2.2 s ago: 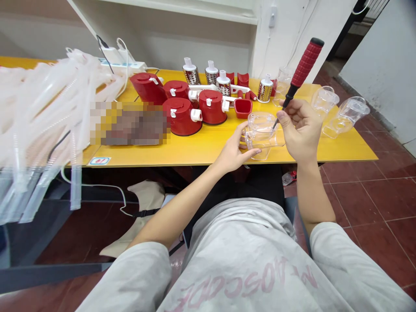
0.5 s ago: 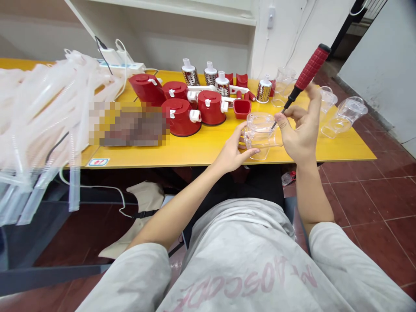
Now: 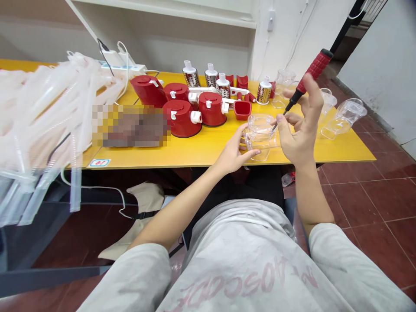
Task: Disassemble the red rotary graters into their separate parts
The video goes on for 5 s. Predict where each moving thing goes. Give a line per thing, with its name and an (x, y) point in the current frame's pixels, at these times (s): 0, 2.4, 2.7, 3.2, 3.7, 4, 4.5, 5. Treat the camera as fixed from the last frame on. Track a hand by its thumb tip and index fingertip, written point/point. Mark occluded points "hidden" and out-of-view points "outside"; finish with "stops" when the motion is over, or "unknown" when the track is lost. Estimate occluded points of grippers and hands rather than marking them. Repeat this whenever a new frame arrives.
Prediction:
red and black screwdriver: (302, 88) (295, 87) (295, 85) (294, 82) (298, 84) stops
right hand: (276, 118)/(305, 77) (292, 35)/(300, 53) (298, 27)/(303, 47) outside/(303, 45) outside/(304, 56) (310, 31)/(296, 47) outside/(294, 44) outside/(306, 68)

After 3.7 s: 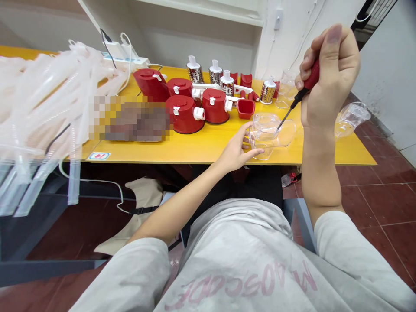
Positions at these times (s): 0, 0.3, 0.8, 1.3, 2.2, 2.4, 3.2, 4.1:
red and black screwdriver: (307, 85) (308, 86) (306, 84) (306, 86) (301, 83) (299, 83) (315, 90) (302, 90)
right hand: outside/(315, 57) (324, 31)/(308, 47) outside/(307, 44) outside/(316, 70) outside/(311, 63) outside/(302, 58) (280, 116)/(285, 110) (281, 116)/(275, 113)

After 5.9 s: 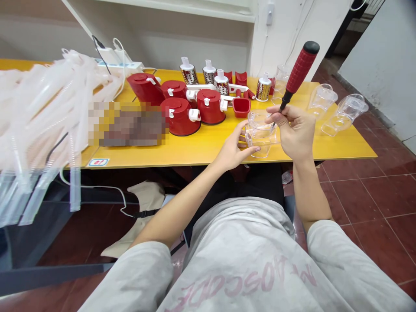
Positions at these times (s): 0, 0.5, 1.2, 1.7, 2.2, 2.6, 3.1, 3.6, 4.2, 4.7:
right hand: (272, 110)/(266, 111) (274, 112)/(277, 114) (276, 111)/(272, 110) (272, 114)/(271, 106) (274, 114)/(271, 105) (273, 113)/(273, 111) (273, 115)/(275, 99) (274, 113)/(273, 106) stops

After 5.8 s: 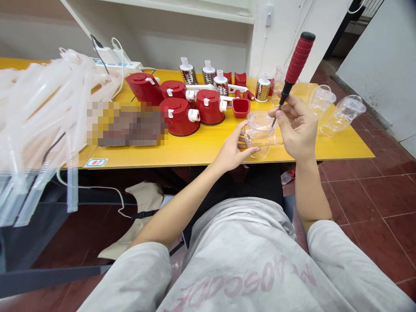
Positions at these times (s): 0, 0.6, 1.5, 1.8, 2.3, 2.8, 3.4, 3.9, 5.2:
red and black screwdriver: (291, 79) (296, 80) (306, 75) (307, 76) (289, 85) (291, 101) (316, 85) (298, 86) (285, 82)
clear plastic grater housing: (261, 133) (261, 134) (261, 133) (259, 131) (255, 123) (258, 128) (259, 130) (259, 133) (259, 134)
left hand: (261, 150)/(252, 122) (261, 150)/(251, 122) (260, 149)/(249, 117) (253, 143)/(238, 112) (239, 130)/(233, 117) (248, 134)/(245, 127) (255, 150)/(239, 113) (258, 149)/(246, 118) (259, 151)/(244, 116)
right hand: (277, 113)/(275, 94) (275, 113)/(272, 99) (285, 108)/(286, 88) (288, 107)/(289, 90) (273, 113)/(272, 98) (271, 117)/(268, 101) (286, 109)/(299, 80) (273, 112)/(285, 82) (269, 110)/(292, 73)

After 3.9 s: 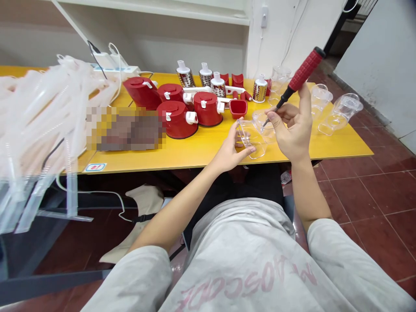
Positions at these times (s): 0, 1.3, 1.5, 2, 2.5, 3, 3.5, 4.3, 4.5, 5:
red and black screwdriver: (293, 86) (281, 82) (283, 82) (290, 85) (285, 83) (280, 81) stops
right hand: (270, 113)/(281, 82) (265, 111)/(288, 73) (266, 112)/(272, 88) (269, 109)/(308, 65) unknown

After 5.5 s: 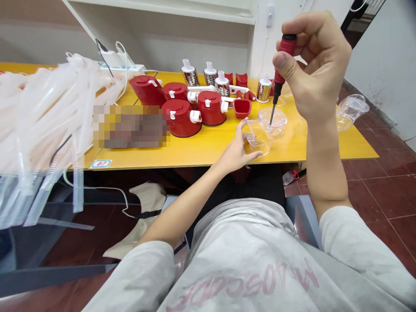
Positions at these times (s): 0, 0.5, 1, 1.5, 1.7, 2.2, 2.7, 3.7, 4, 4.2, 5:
right hand: (281, 51)/(280, 34) (288, 44)/(283, 24) (286, 47)/(291, 17) (275, 55)/(284, 30) (276, 56)/(282, 27) (277, 49)/(275, 33) (273, 56)/(274, 28) (277, 61)/(280, 18) (271, 74)/(284, 21) (279, 69)/(293, 17) (267, 113)/(273, 91)

